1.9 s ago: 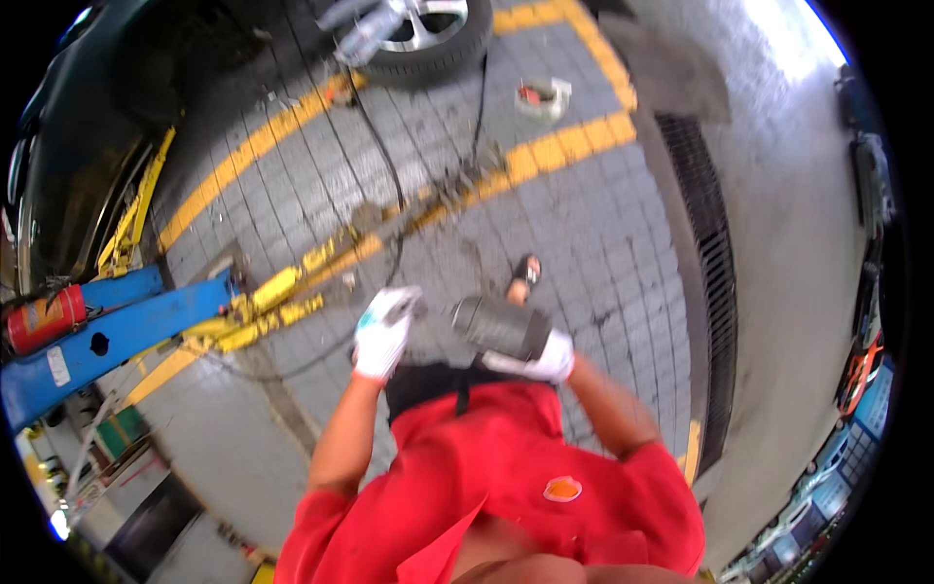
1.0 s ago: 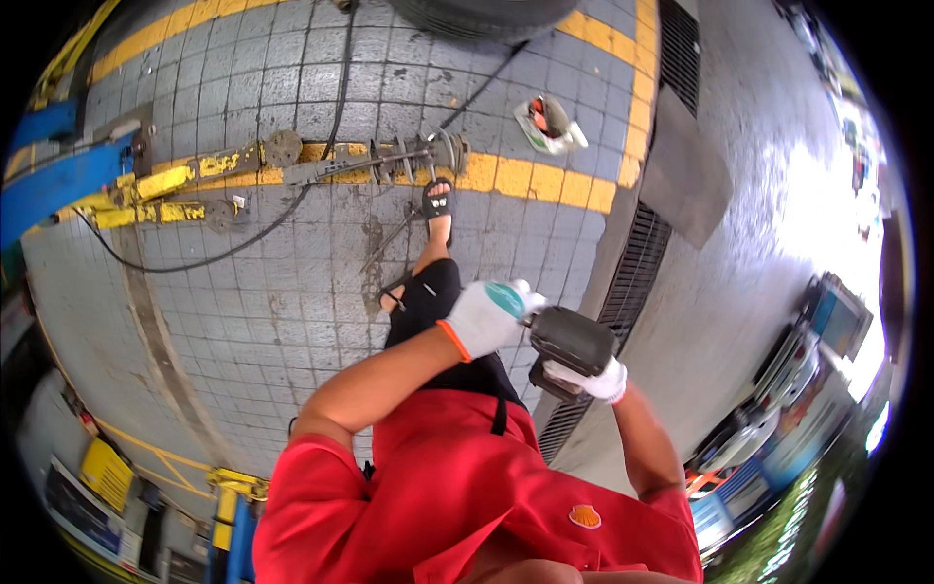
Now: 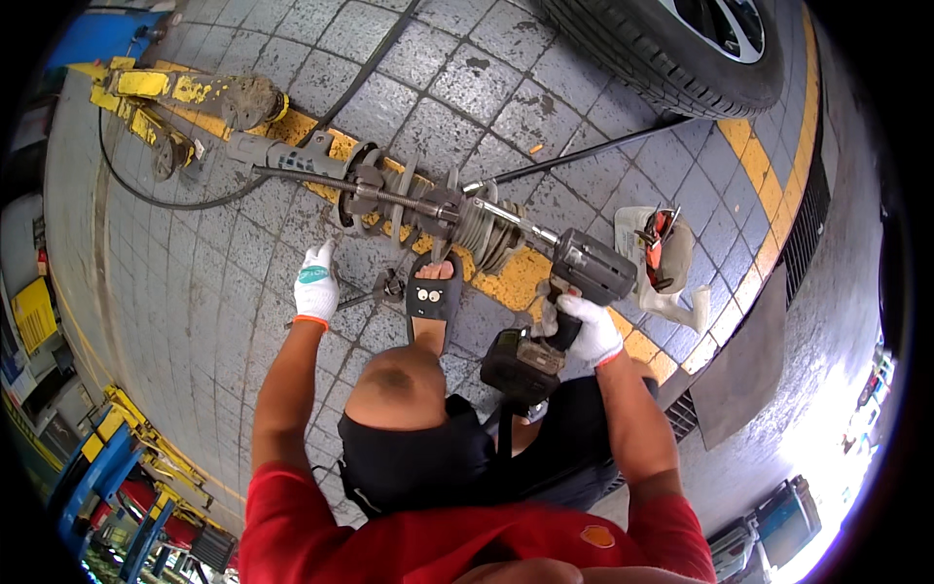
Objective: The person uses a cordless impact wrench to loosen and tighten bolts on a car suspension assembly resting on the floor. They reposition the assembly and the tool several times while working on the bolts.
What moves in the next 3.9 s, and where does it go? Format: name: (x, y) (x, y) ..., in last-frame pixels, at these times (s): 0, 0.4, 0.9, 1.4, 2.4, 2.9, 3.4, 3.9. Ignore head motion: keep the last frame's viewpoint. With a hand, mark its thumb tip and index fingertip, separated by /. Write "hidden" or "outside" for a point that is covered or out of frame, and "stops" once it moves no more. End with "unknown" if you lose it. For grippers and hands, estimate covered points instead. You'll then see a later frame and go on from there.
cordless impact wrench: (574, 296) (561, 309) (560, 308) (556, 306) (579, 301) (597, 305) (609, 303) (614, 307)
threaded spring compressor with hooks: (368, 191) (368, 191) (376, 187) (378, 188) (385, 189) stops
long chrome socket: (506, 218) (499, 220) (485, 219) (485, 215) (497, 214) (506, 215) (515, 211) (524, 213)
left hand: (327, 267)/(331, 243) (354, 204)/(341, 175) (356, 196)/(365, 163) stops
right hand: (567, 300)/(546, 287) (555, 288)/(545, 284) (542, 285)/(527, 282) (547, 283)/(529, 284) (565, 277)/(548, 279) (573, 280)/(558, 283) (584, 275)/(569, 279) (591, 279)/(576, 282)

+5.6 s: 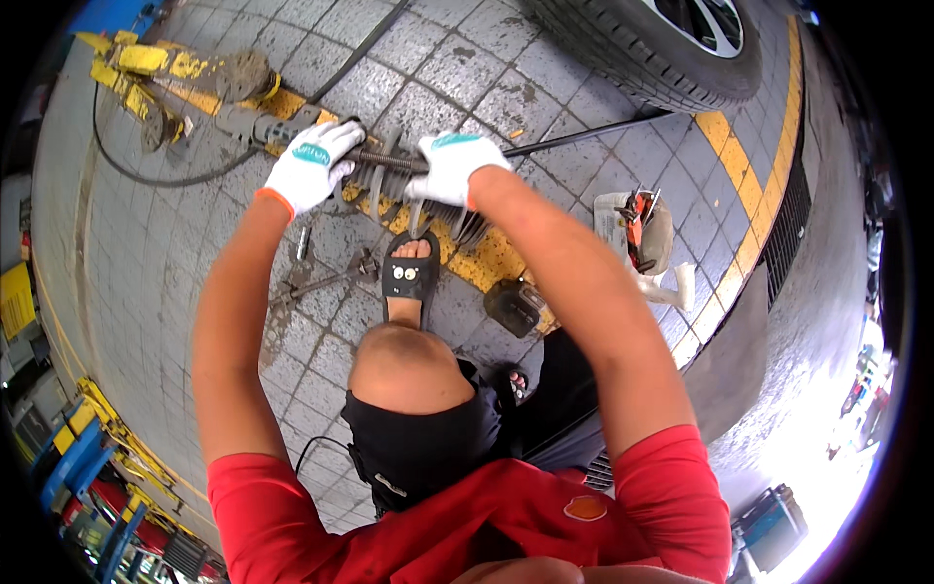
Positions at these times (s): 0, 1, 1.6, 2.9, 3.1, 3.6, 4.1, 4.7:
cordless impact wrench: (534, 280) (534, 280) (534, 280) (551, 253) (568, 245) (595, 259) (585, 256) (586, 252)
long chrome socket: hidden hidden (532, 200) (517, 184) (527, 162) (521, 175) (502, 182) (512, 174)
left hand: (345, 164)/(359, 131) (350, 157)/(363, 128) (360, 178)/(340, 135) (338, 183)/(329, 149) (342, 184)/(330, 149) (345, 138)/(321, 162) (344, 130)/(326, 155) (344, 131)/(335, 152)
right hand: (423, 188)/(432, 155) (443, 190)/(456, 157) (433, 197)/(454, 161) (532, 255)/(542, 257) (547, 249)/(543, 248) (574, 250)/(569, 254) (561, 250)/(555, 255) (563, 244)/(559, 251)

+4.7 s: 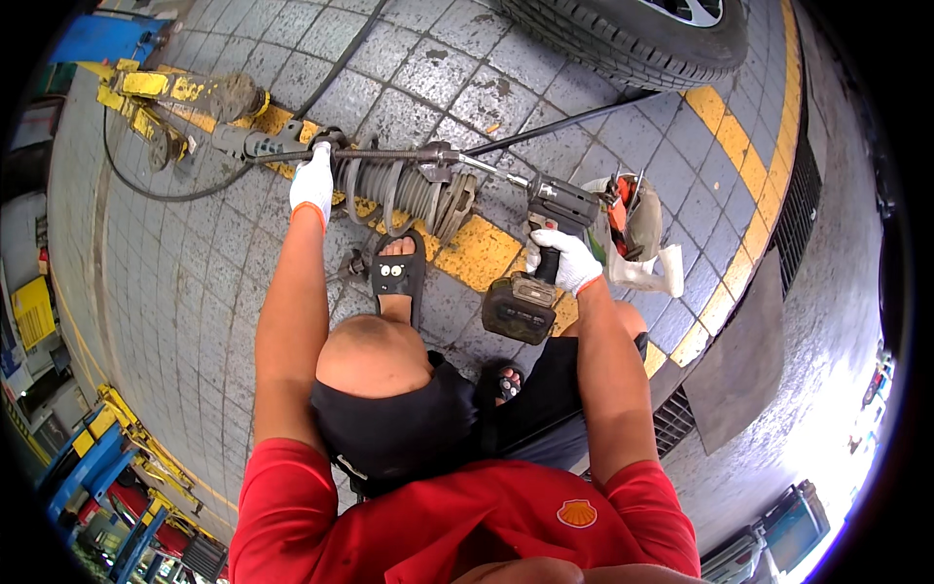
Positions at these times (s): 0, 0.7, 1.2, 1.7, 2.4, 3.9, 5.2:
cordless impact wrench: (550, 237) (551, 245) (545, 248) (539, 250) (535, 248) (540, 233) (530, 230)
long chrome socket: (486, 168) (478, 191) (473, 190) (471, 187) (471, 183) (474, 177) (468, 172)
left hand: (322, 141)/(319, 161) (323, 144)/(316, 166) (322, 144)/(320, 166) (325, 139)/(314, 165) (303, 153)/(310, 167) (325, 196)/(310, 188) (326, 193)/(316, 188)
right hand: (539, 233)/(536, 240) (538, 248)/(535, 258) (530, 253)/(528, 262) (524, 252)/(521, 258) (523, 253)/(519, 258) (527, 241)/(522, 243) (518, 237)/(517, 243)

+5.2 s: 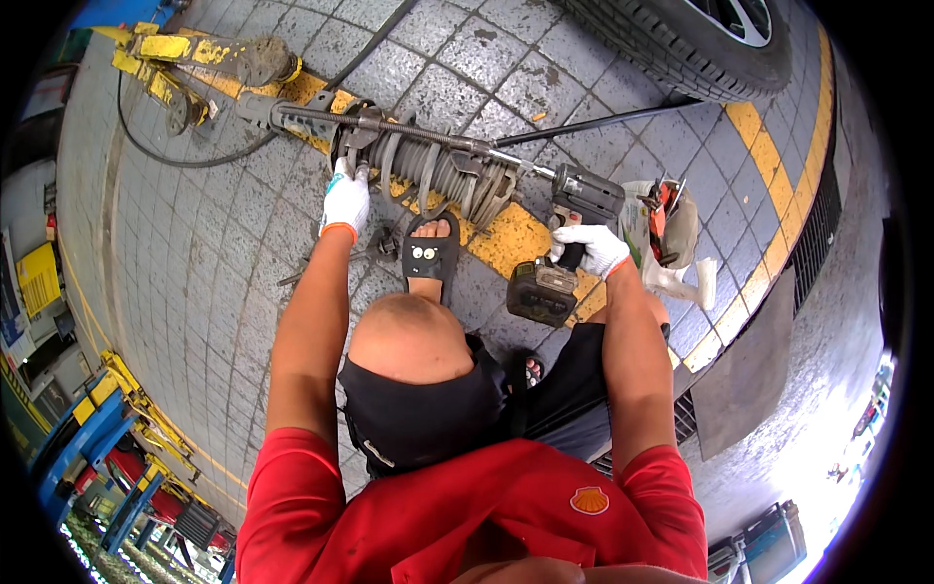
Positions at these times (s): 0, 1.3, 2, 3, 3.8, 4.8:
cordless impact wrench: (574, 226) (573, 218) (571, 219) (582, 206) (578, 232) (549, 262)
suspension strut with coil spring: (397, 155) (396, 152) (396, 152) (399, 142) (394, 102) (414, 62)
threaded spring compressor with hooks: (388, 127) (386, 126) (384, 125) (391, 106) (397, 59) (350, 50)
threaded spring compressor with hooks: (365, 248) (365, 248) (365, 248) (365, 248) (365, 248) (344, 260)
long chrome socket: (512, 159) (508, 153) (505, 154) (521, 143) (541, 172) (535, 170)
left hand: (361, 166)/(350, 160) (360, 166)/(346, 158) (360, 166)/(344, 157) (363, 154)/(347, 146) (375, 157)/(364, 141) (348, 263)/(342, 259)
right hand: (560, 231)/(557, 237) (557, 224)/(553, 230) (557, 224)/(553, 231) (572, 201)/(566, 202) (578, 229)/(585, 240) (635, 247)/(645, 240)

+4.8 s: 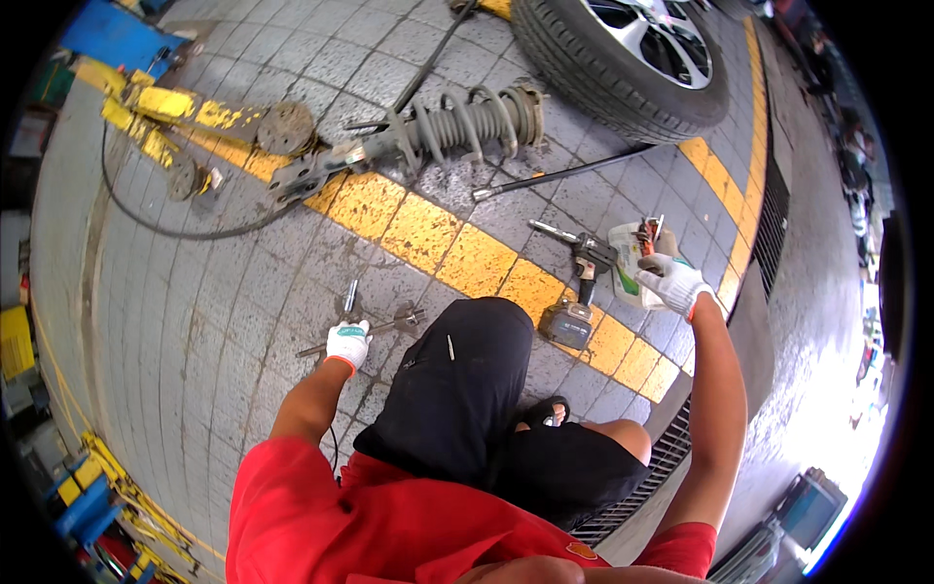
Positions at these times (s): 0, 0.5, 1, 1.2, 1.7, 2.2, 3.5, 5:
cordless impact wrench: (585, 279) (585, 279) (585, 279) (585, 279) (585, 279) (585, 279) (585, 279) (613, 286)
suspension strut with coil spring: (423, 137) (423, 137) (423, 137) (423, 137) (423, 137) (423, 137) (436, 137) (414, 188)
threaded spring compressor with hooks: (376, 123) (376, 123) (376, 123) (376, 123) (376, 123) (376, 123) (376, 123) (412, 154)
threaded spring compressor with hooks: (368, 331) (474, 192) (459, 134) (455, 127) (460, 137) (457, 135) (476, 139) (452, 222)
long chrome socket: (549, 229) (549, 229) (549, 229) (549, 229) (549, 229) (549, 229) hidden (541, 252)
left hand: (370, 335)/(363, 332) (447, 208)/(434, 202) (446, 144)/(435, 134) (429, 143)/(416, 116) (403, 159)/(395, 128) (415, 153)/(400, 123) (452, 156)/(443, 127) (400, 229)/(399, 211)
right hand: (642, 275)/(646, 268) (568, 234)/(572, 187) (504, 128)/(502, 128) (507, 123)/(501, 118) (490, 138)/(499, 102) (506, 139)/(509, 106) (499, 137)/(509, 99) (592, 304)/(598, 293)

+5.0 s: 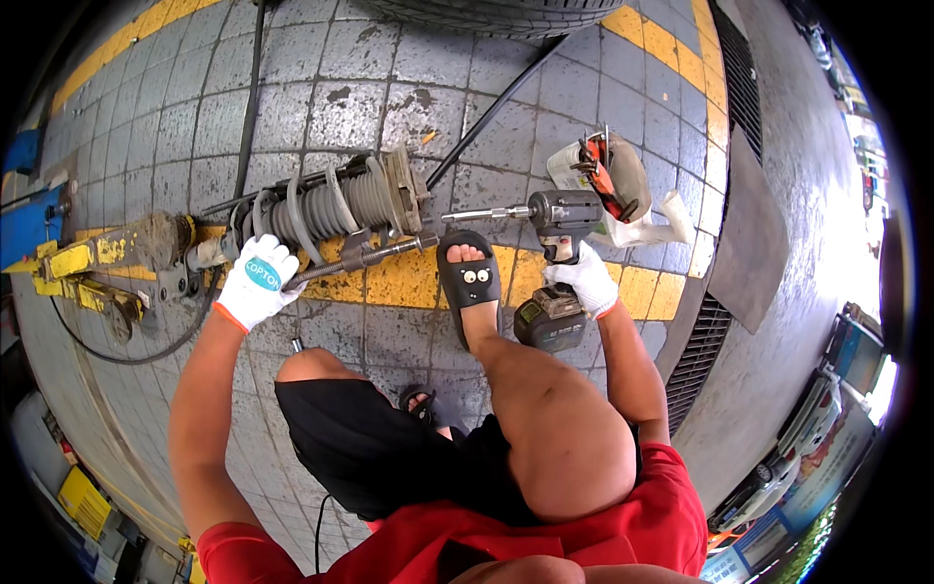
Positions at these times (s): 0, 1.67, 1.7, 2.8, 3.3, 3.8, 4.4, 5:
cordless impact wrench: (563, 245) (557, 230) (555, 230) (534, 220) (527, 222) (525, 222) (512, 224) (508, 223)
threaded spring compressor with hooks: (333, 267) (332, 255) (332, 255) (322, 252) (321, 251) (321, 250) (312, 253) (313, 253)
long chrome socket: (476, 215) (473, 221) (472, 221) (455, 212) (448, 214) (447, 210) (430, 213) (433, 205)
left hand: (297, 288)/(285, 273) (289, 281)/(278, 261) (288, 281)/(278, 260) (294, 271)/(283, 251) (294, 273)/(288, 239) (299, 270)/(291, 236) (297, 263)/(242, 210) (307, 259)/(255, 203)
right hand: (547, 271)/(552, 252) (551, 249)/(539, 238) (550, 248)/(538, 238) (526, 240)/(511, 221) (519, 239)/(504, 222) (516, 239)/(502, 223) (504, 240)/(487, 225) (500, 237)/(487, 222)

